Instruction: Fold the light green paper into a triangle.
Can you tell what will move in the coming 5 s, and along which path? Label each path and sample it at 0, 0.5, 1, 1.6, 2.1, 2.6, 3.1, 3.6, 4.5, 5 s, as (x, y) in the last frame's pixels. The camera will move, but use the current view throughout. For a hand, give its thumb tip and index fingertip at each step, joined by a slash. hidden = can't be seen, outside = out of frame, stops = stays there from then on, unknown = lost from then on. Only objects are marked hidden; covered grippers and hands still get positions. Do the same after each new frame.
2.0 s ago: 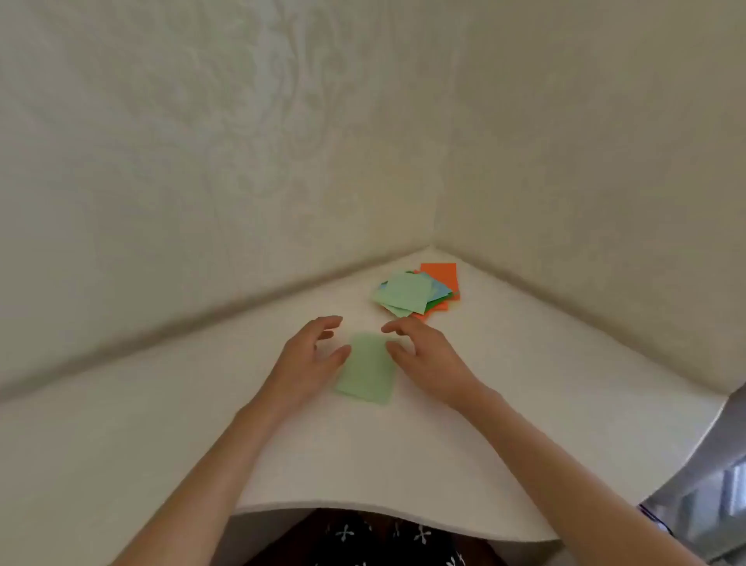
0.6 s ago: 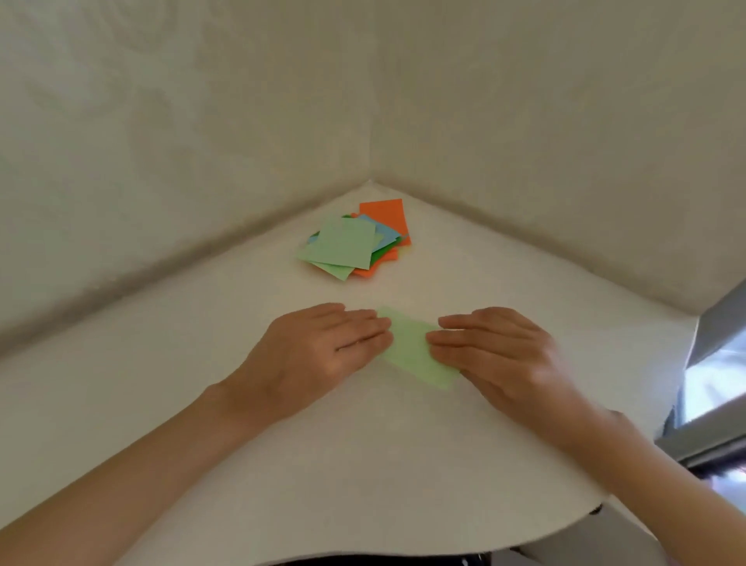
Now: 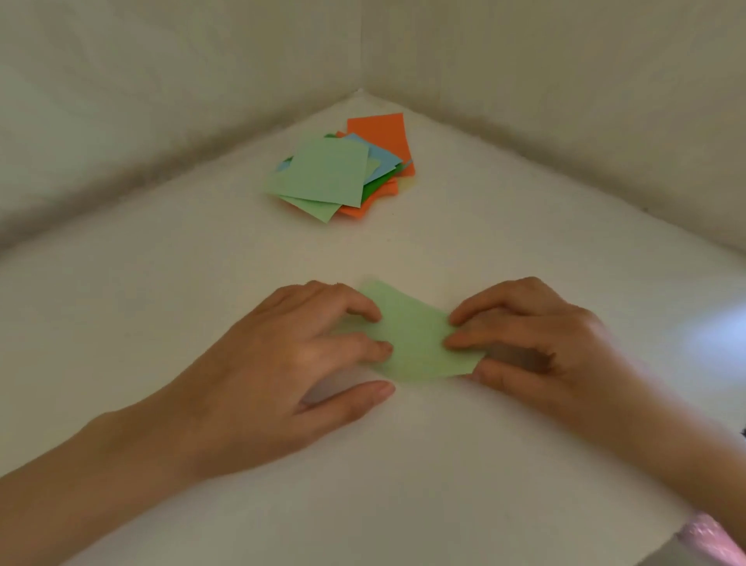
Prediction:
light green paper sheet: (410, 336) (404, 322) (412, 322) (402, 308) (401, 310) (402, 306) (398, 303) (389, 325) (393, 316) (384, 321)
left hand: (387, 376)/(387, 353) (418, 327)/(387, 344) (422, 327)/(388, 292) (435, 297)/(417, 288) (434, 301)/(414, 290) (445, 281)/(424, 276) (423, 278)/(414, 272) (404, 299)/(394, 285) (426, 364)/(416, 330) (344, 402)/(345, 371)
right hand: (461, 357)/(441, 344) (417, 325)/(455, 335) (453, 333)/(470, 336) (476, 294)/(464, 271) (460, 285)/(465, 302) (489, 279)/(464, 290) (485, 285)/(466, 287) (461, 299)/(460, 291) (519, 309)/(454, 294) (514, 320)/(460, 299)

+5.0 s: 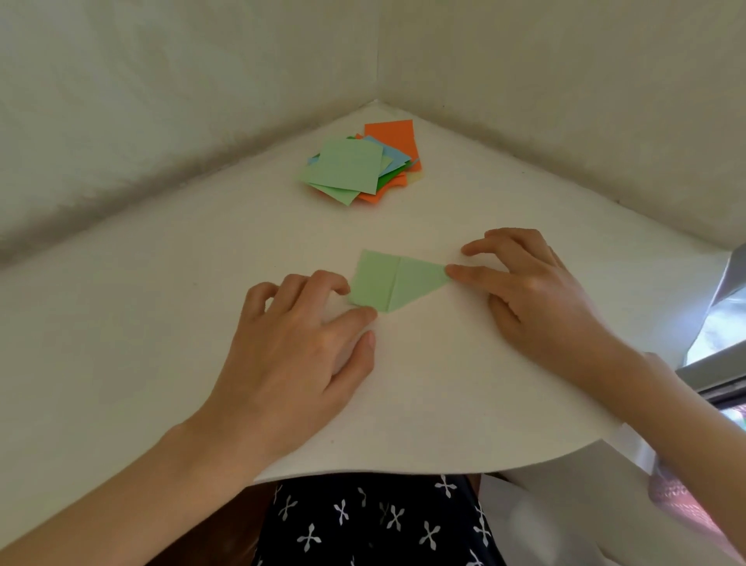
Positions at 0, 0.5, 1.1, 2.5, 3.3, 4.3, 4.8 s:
light green paper sheet: (394, 280) (371, 310) (386, 300) (371, 314) stops
left hand: (363, 329)/(363, 316) (391, 284)/(340, 245) (357, 324)/(354, 319) (352, 312)/(348, 311) (351, 309)/(348, 310) (351, 307)/(351, 302) (350, 308)/(347, 304)
right hand: (497, 280)/(456, 268) (388, 313)/(396, 304) (391, 289)/(395, 225) (391, 274)/(378, 274) (392, 277)/(377, 277) (394, 281)/(368, 282) (430, 294)/(402, 293)

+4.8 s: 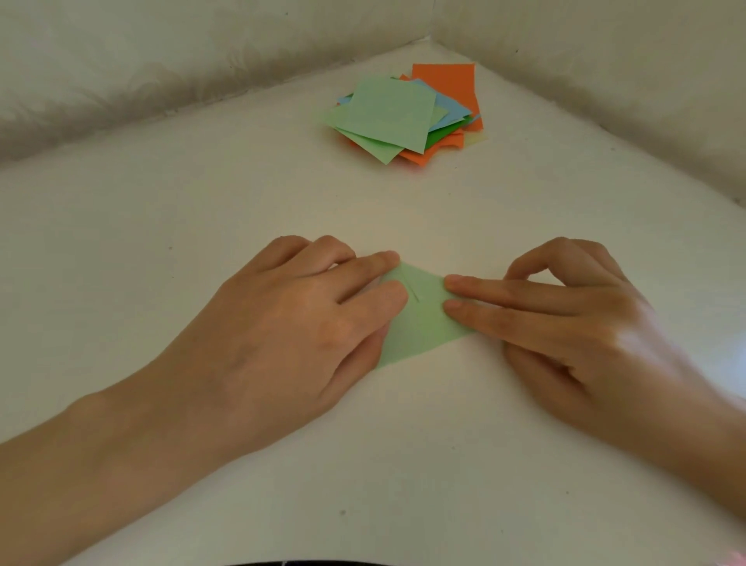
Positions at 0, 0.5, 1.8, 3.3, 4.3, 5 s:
light green paper sheet: (410, 317) (398, 317) (427, 329) (398, 225) (340, 242) (364, 249)
left hand: (381, 309)/(374, 300) (399, 327)/(384, 296) (319, 280)/(357, 288) (367, 243)/(368, 197) (331, 202)/(330, 173) (345, 218)/(361, 236)
right hand: (495, 303)/(451, 294) (409, 276)/(430, 264) (513, 301)/(447, 285) (424, 222)/(442, 201) (378, 268)/(385, 255) (444, 244)/(387, 234)

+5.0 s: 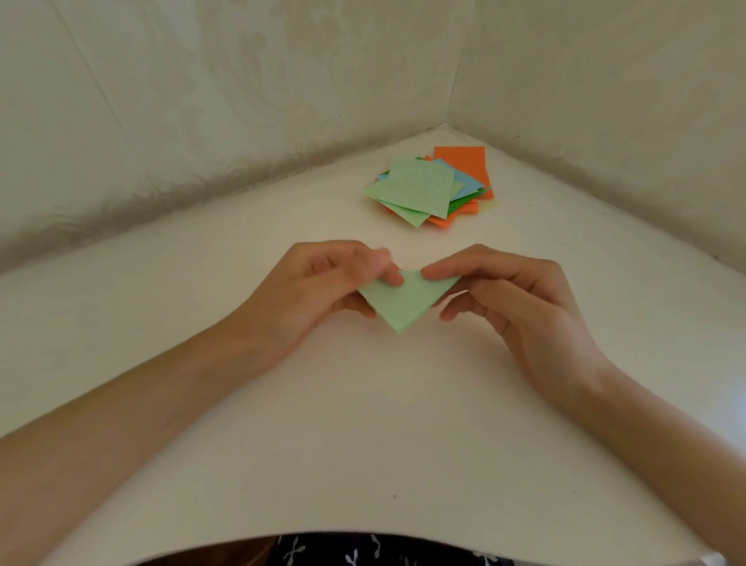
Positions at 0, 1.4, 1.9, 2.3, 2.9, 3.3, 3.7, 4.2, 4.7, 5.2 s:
light green paper sheet: (404, 293) (572, 232) (610, 225) (614, 219) stops
light green paper sheet: (415, 187) (415, 187) (415, 187) (410, 182) (418, 184) (403, 271) (390, 278) (421, 303) (412, 288) (413, 287)
left hand: (396, 271)/(407, 283) (524, 279)/(534, 254) (429, 234)/(430, 240) (353, 244)/(362, 251) (368, 224)/(355, 188) (385, 256)/(371, 224) (371, 251)/(355, 238) (371, 354)/(386, 334) (348, 327)/(369, 305) (345, 336)/(361, 313)
right hand: (468, 290)/(427, 282) (603, 234)/(597, 245) (646, 231)/(631, 198) (410, 222)/(418, 181) (475, 175)/(456, 169) (460, 256)/(456, 210) (421, 329)/(401, 283) (415, 335)/(412, 333) (403, 273)/(437, 296) (403, 274)/(433, 286)

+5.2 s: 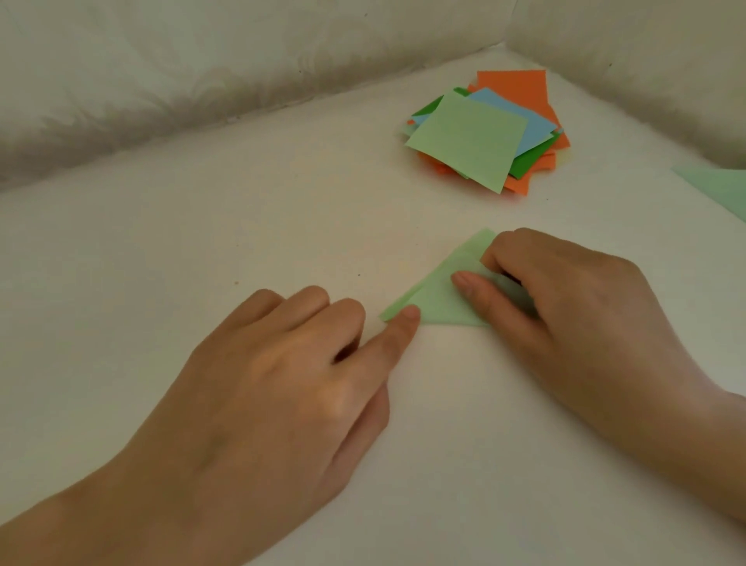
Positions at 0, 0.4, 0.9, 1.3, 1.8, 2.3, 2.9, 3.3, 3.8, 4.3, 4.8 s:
light green paper sheet: (473, 288) (474, 285) (468, 301) (492, 270) (507, 296) (506, 315) (514, 316) (517, 315) (510, 305) (518, 293) (555, 322)
left hand: (373, 361)/(392, 318) (390, 363)/(388, 307) (439, 324)/(395, 300) (434, 302)/(389, 248) (472, 316)/(446, 257) (444, 293)/(439, 299) (434, 284)/(415, 289) (433, 280)/(411, 293) (406, 263)/(399, 275) (423, 264)/(429, 274) (516, 305)/(486, 308)
right hand: (462, 269)/(506, 291) (466, 262)/(512, 289) (468, 287)/(492, 308) (475, 282)/(482, 249) (468, 274)/(489, 283) (469, 285)/(480, 291) (471, 279)/(482, 289) (465, 283)/(480, 287) (477, 264)/(501, 275) (483, 256)/(501, 265) (492, 282)/(499, 264)

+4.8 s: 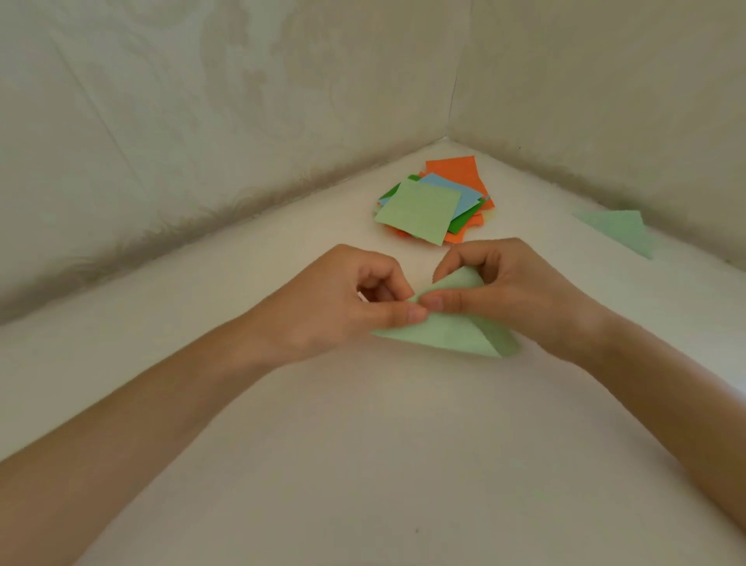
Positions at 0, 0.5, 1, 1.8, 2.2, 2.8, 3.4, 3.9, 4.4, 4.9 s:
light green paper sheet: (455, 319) (443, 212) (451, 225) (465, 221) (487, 206) (480, 212) (422, 271) (426, 278) (437, 281) (426, 315)
left hand: (435, 313)/(418, 317) (415, 241)/(416, 257) (433, 241)/(437, 265) (450, 250)/(447, 266) (488, 267)/(453, 288) (458, 271)/(460, 296) (425, 264)/(438, 252) (435, 268)/(438, 252) (423, 276)/(429, 276) (374, 341)/(413, 338)
right hand: (419, 300)/(427, 290) (422, 274)/(429, 284) (422, 288)/(435, 297) (508, 217)/(496, 256) (519, 207)/(514, 248) (518, 208)/(509, 251) (436, 283)/(433, 282) (452, 263)/(456, 254) (472, 263)/(472, 201) (443, 350)/(432, 347)

